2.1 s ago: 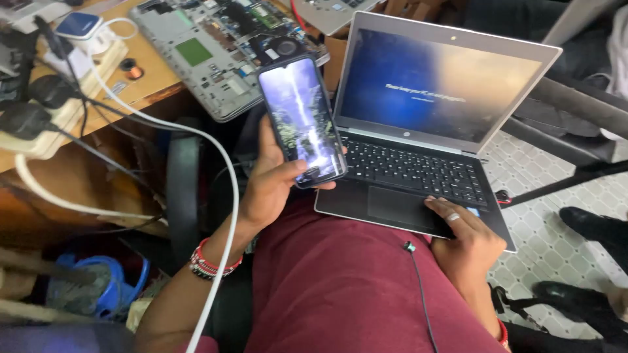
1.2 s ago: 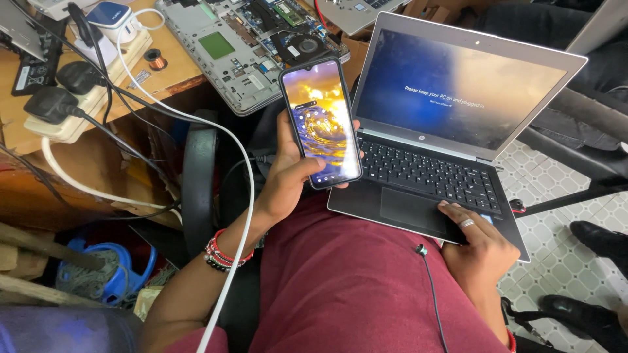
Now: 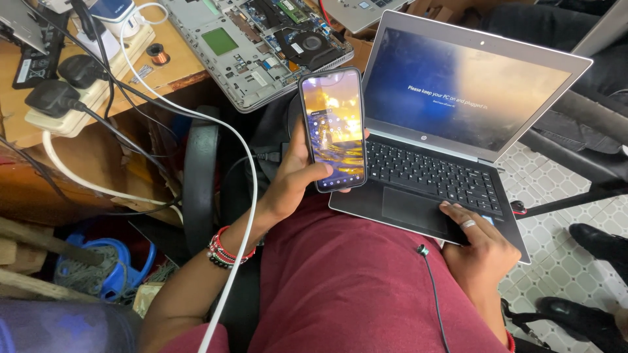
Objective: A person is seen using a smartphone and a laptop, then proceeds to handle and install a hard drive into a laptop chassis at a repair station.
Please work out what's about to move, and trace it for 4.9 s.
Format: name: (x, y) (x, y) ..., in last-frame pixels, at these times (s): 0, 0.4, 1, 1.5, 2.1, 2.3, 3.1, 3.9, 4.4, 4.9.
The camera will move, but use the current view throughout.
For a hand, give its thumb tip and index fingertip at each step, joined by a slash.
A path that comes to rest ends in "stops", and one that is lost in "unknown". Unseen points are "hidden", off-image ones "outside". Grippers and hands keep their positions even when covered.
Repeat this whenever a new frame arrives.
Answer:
black smartphone: (334, 130) (335, 132) (337, 136) (345, 137) (330, 133) stops
left hand: (333, 169)/(329, 109) (335, 175)/(326, 106) (334, 166)/(328, 124) (339, 162)/(343, 118) (331, 162)/(329, 110) (328, 160)/(324, 111) stops

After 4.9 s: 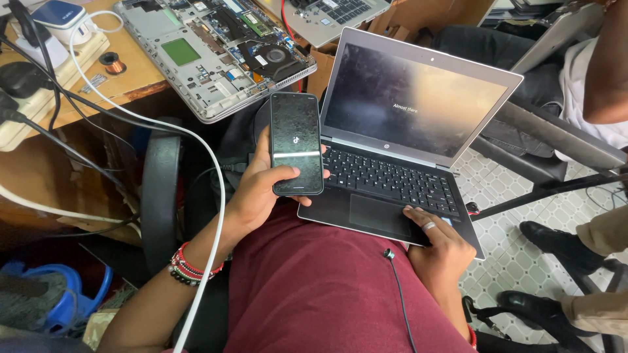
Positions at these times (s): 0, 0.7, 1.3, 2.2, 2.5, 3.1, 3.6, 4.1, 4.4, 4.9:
right hand: (429, 243)/(408, 210) (428, 242)/(407, 210) (429, 242)/(407, 210) (428, 244)/(407, 211) (429, 242)/(408, 211) (428, 226)/(406, 217) stops

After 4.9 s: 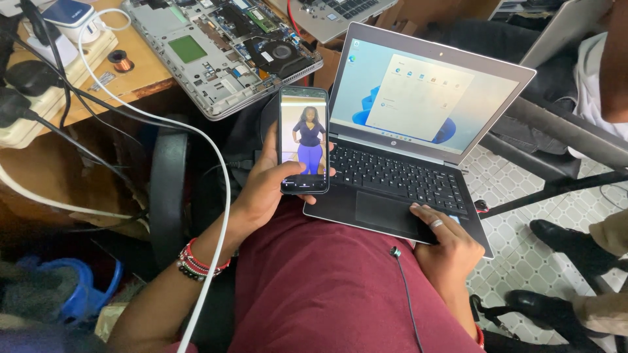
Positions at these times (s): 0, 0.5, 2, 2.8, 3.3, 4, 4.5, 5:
black smartphone: (304, 140) (304, 140) (301, 151) (309, 153) (311, 143) (316, 139) stops
left hand: (308, 167)/(292, 113) (309, 165)/(292, 112) (301, 162)/(290, 118) (294, 159)/(295, 139) (299, 169)/(300, 120) (310, 192)/(292, 113) (306, 194)/(291, 112) (313, 197)/(298, 113)
right hand: (433, 226)/(411, 213) (432, 224)/(411, 213) (436, 244)/(413, 208) stops

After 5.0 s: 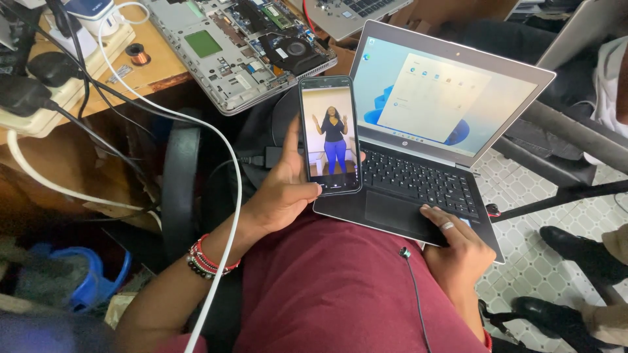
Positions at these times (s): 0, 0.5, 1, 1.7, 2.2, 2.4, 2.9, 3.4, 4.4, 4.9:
left hand: (325, 194)/(313, 109) (324, 195)/(313, 109) (326, 193)/(308, 110) (318, 196)/(308, 107) (325, 193)/(308, 109) (314, 188)/(305, 108) (313, 184)/(314, 126) (321, 169)/(313, 115) (326, 173)/(309, 116) (327, 169)/(311, 118)

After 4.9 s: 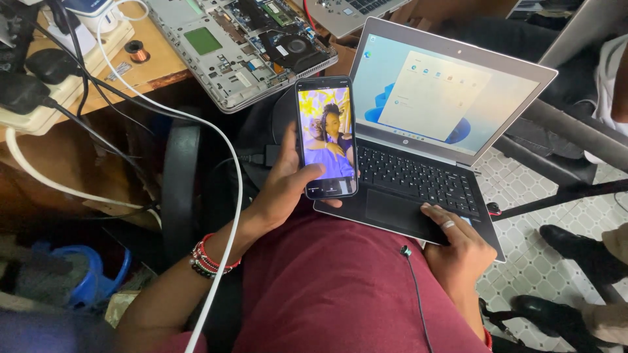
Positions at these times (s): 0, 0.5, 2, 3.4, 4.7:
black smartphone: (327, 137) (327, 138) (321, 148) (319, 149) (333, 142)
left hand: (327, 167)/(312, 115) (327, 165)/(311, 114) (317, 156)/(313, 118) (314, 161)/(311, 116) (329, 172)/(322, 123)
right hand: (445, 242)/(426, 207) (447, 242)/(426, 207) (447, 243)/(425, 207) (446, 245)/(425, 207) (441, 229)/(423, 215)

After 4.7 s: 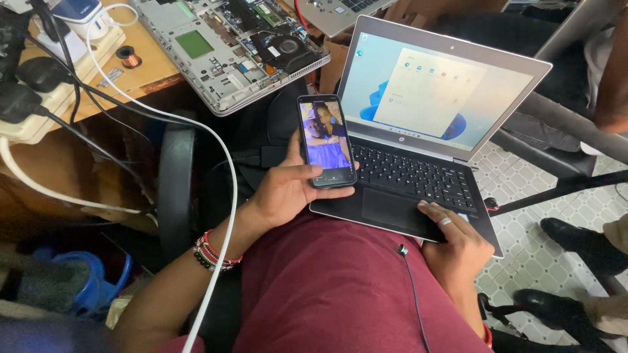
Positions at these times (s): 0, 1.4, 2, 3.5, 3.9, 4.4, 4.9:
black smartphone: (327, 141) (334, 142) (335, 144) (333, 142) (331, 142) (333, 138) (320, 68)
left hand: (323, 171)/(315, 122) (329, 182)/(320, 119) (329, 182)/(323, 119) (326, 183)/(317, 119) (325, 172)/(314, 119) (319, 144)/(321, 115) (315, 105)/(298, 40)

